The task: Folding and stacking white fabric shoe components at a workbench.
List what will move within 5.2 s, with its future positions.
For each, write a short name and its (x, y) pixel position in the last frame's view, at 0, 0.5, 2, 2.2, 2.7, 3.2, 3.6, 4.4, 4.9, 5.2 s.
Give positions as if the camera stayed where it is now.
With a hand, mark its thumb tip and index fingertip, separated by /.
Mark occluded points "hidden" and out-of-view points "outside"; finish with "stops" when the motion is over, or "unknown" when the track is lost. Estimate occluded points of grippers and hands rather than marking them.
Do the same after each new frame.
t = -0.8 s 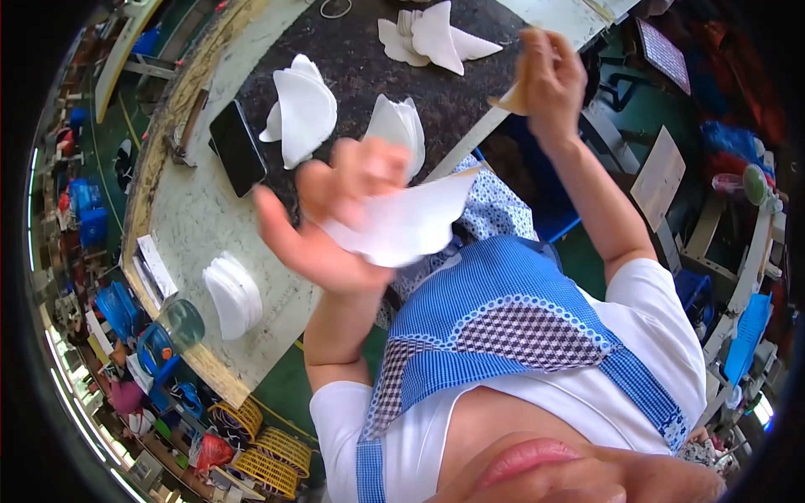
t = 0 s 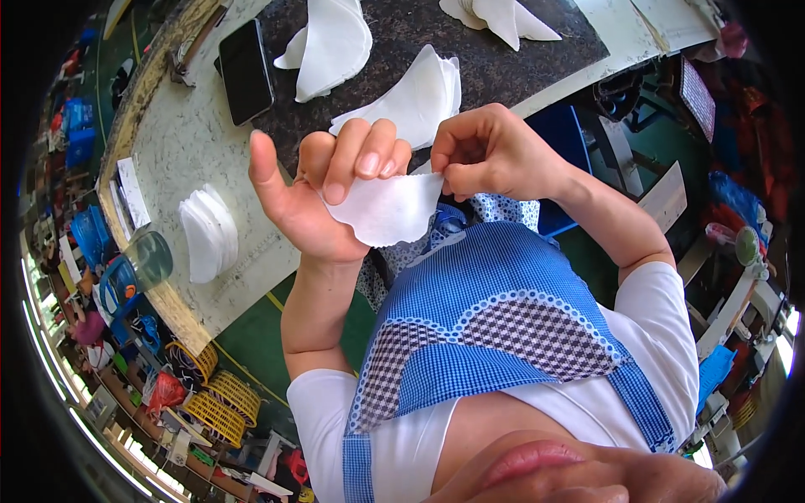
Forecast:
small white scalloped fabric piece: (387, 207) (365, 224) hidden hidden hidden hidden hidden hidden hidden hidden
white curved fabric piece: (333, 48) (333, 48) (397, 267) (417, 213) (410, 112) stops
small white scalloped fabric piece: (498, 16) (498, 16) (498, 16) (498, 16) (495, 7) (364, 58) (399, 112) (418, 109) (377, 183) (354, 231)
tan backing paper: hidden hidden hidden hidden hidden (349, 68) hidden hidden (555, 120) (514, 135)
left hand: (245, 135)/(312, 198) (302, 191)/(359, 176) (399, 263)/(404, 246) (400, 239)/(410, 235) (440, 198)/(426, 150) (446, 82)/(454, 42) (399, 94)/(395, 97) (434, 131)/(437, 125) (569, 307)/(541, 285) (316, 176)/(371, 194)
right hand: (449, 180)/(440, 177) (555, 153)/(569, 147) (518, 90)/(485, 60) (439, 151)/(411, 93) (492, 39)/(506, 17) (474, 36)/(448, 57) (426, 78)/(422, 86) (458, 48)/(428, 76) (571, 48)/(556, 60) (534, 147)/(529, 139)

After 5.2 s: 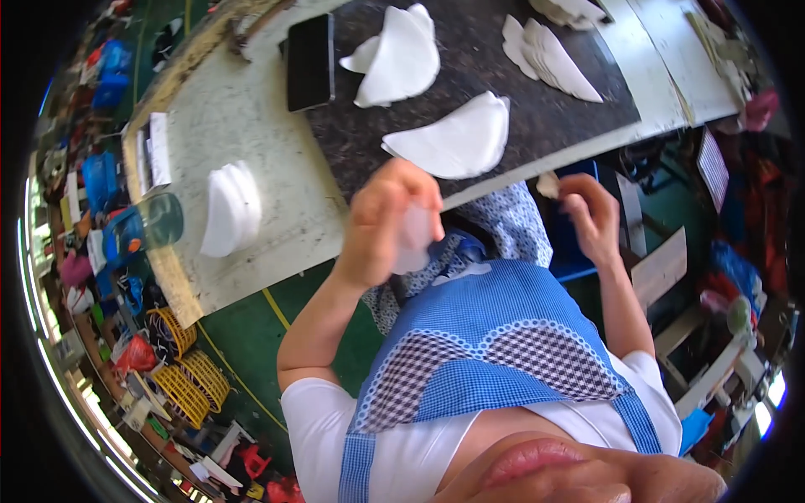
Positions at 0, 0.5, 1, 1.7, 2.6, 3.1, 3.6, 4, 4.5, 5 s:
small white scalloped fabric piece: (413, 239) (452, 154) (456, 151) (460, 157) stops
stack of white curved fabric pieces: (396, 58) (396, 58) (396, 58) (427, 47) (436, 65) (420, 49) (391, 80) (410, 78) (443, 75) (492, 80)
stack of off-white scalloped pieces: (548, 58) (548, 58) (548, 58) (548, 58) (533, 62) (532, 55) (414, 26) hidden hidden hidden
thick stack of off-white scalloped pieces: (566, 10) (566, 10) (566, 10) (566, 10) (566, 10) (566, 10) (566, 10) (566, 10) (552, 5) (547, 8)
left hand: (387, 181)/(424, 211) (429, 157)/(398, 118) (439, 180)/(455, 166) (400, 75)/(395, 35) (424, 89)/(411, 56) (414, 65)/(401, 40) (394, 41)/(409, 48) (423, 95)/(408, 77) (414, 73)/(441, 67) (446, 70)/(479, 63)
right hand: (564, 199)/(560, 192) (489, 155)/(497, 161) (480, 154)/(518, 155) (604, 109)/(607, 132) (545, 102)/(553, 72) (545, 90)/(548, 64) (432, 84)/(408, 65) (439, 85)/(416, 47) (564, 23)/(576, 1) (561, 30)/(563, 15)

